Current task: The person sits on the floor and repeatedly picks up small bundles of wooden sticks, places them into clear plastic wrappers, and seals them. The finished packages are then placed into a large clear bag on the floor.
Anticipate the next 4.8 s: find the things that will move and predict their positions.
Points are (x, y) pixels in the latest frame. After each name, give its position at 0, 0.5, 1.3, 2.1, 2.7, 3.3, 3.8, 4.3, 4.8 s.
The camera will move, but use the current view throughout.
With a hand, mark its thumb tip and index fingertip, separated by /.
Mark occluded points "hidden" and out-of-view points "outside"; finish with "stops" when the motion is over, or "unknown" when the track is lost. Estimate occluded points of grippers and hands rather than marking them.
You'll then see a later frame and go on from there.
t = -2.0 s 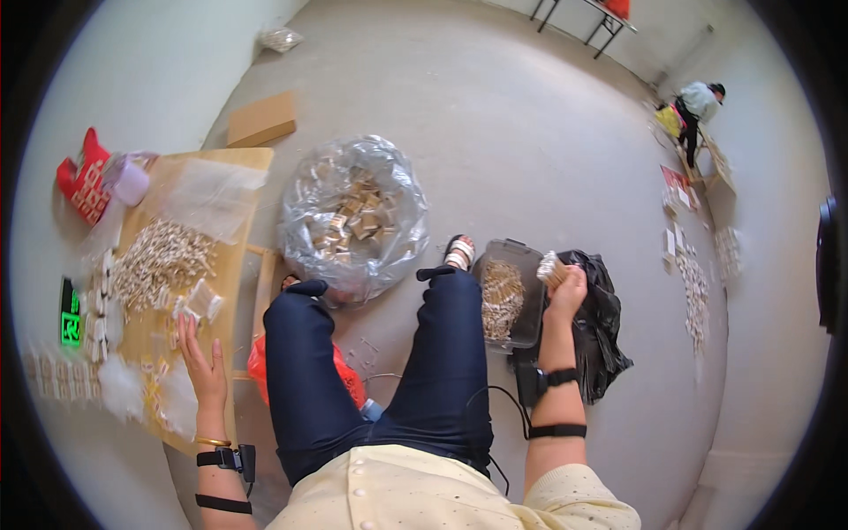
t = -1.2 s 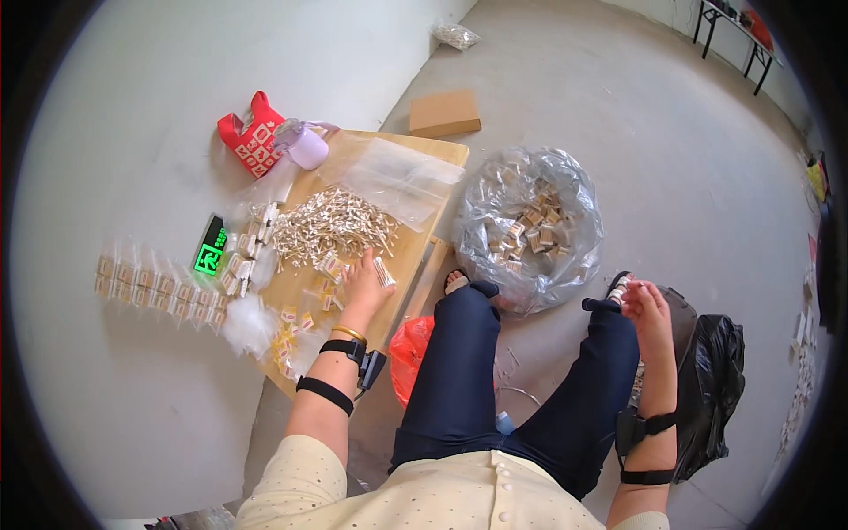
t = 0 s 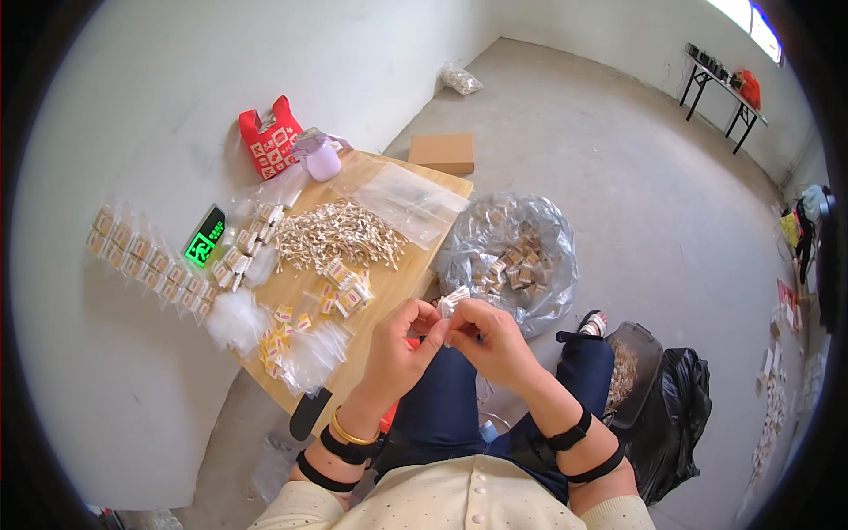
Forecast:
clear zip wrapper: (450, 306) (454, 325) (452, 329) (464, 323) (469, 319) (479, 319) (479, 318) (476, 316) (473, 316)
bundle of wooden cotton swabs: (453, 301) (453, 321) (442, 329) (466, 323) (473, 319) (485, 318) (487, 318) (500, 315) (511, 311)
yellow paper label: hidden hidden (434, 329) (469, 324) (475, 319) (489, 318) stops
left hand: (444, 323)/(439, 320) (438, 327)/(436, 334) (418, 306)/(424, 303) (442, 303)/(429, 324) (451, 297)/(443, 311) (454, 298)/(447, 319) (462, 297)/(445, 319) (439, 291)/(444, 305) (472, 306)/(466, 312)
right hand: (448, 334)/(460, 332) (462, 342)/(475, 343) (494, 316)/(489, 309) (493, 299)/(490, 307) (505, 292)/(490, 301) (523, 289)/(498, 298) (516, 291)/(495, 301) (527, 288)/(507, 304) (538, 286)/(523, 301)

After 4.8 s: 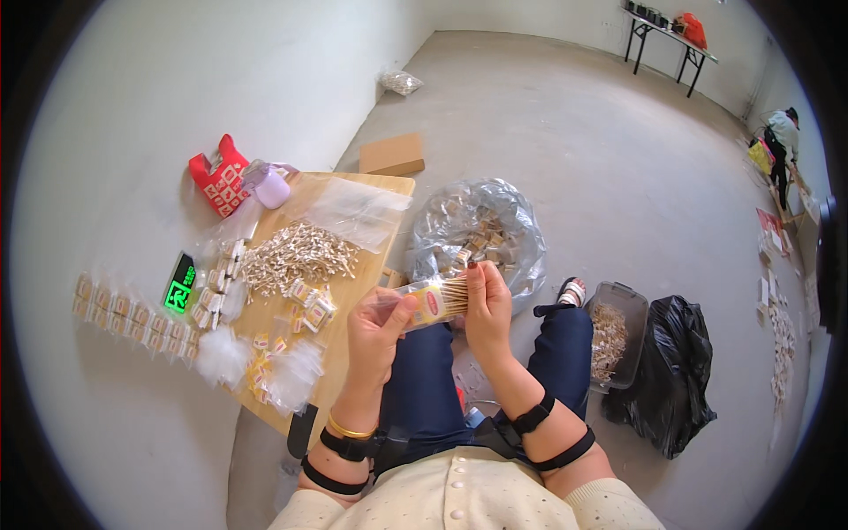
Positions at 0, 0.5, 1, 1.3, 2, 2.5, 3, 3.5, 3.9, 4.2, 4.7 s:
clear zip wrapper: (413, 307) (419, 312) (444, 319) (446, 325) (400, 327) (357, 336) (292, 378) (302, 369) hidden hidden hidden
bundle of wooden cotton swabs: (454, 295) (645, 297) hidden hidden hidden hidden hidden hidden hidden hidden hidden
yellow paper label: (425, 306) (422, 312) (448, 318) (449, 324) (391, 325) (345, 337) (317, 348) (267, 341) stops
small empty clear wrapper: hidden hidden hidden hidden hidden hidden (279, 324) (279, 324) (282, 321) (278, 313) (276, 344)
left hand: (409, 298)/(407, 305) (400, 306)/(399, 311) (428, 313)/(425, 319) (434, 324)/(430, 325) (395, 322)/(384, 329) (352, 333)/(348, 341) (281, 382)/(292, 383) (322, 372)/(289, 358) (327, 372)/(294, 361) (326, 371)/(295, 361) (293, 381)/(267, 373)
right hand: (476, 265)/(466, 283) (668, 289)/(650, 293) (602, 320)/(595, 322) (484, 322)/(473, 318) (425, 324)/(426, 318) (381, 330)/(383, 330) (335, 342)/(340, 343) (314, 322)/(317, 317) (294, 322)/(291, 312) (289, 316)/(289, 311) (295, 338)/(299, 338)

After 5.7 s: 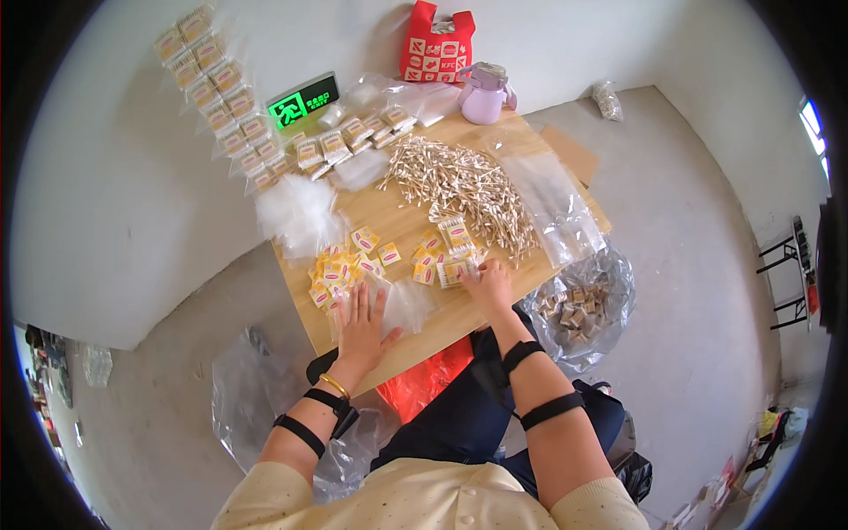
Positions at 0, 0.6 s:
pile of empty clear wrappers: (392, 306) (368, 309)
left hand: (400, 328)/(379, 290) (461, 309)/(445, 274)

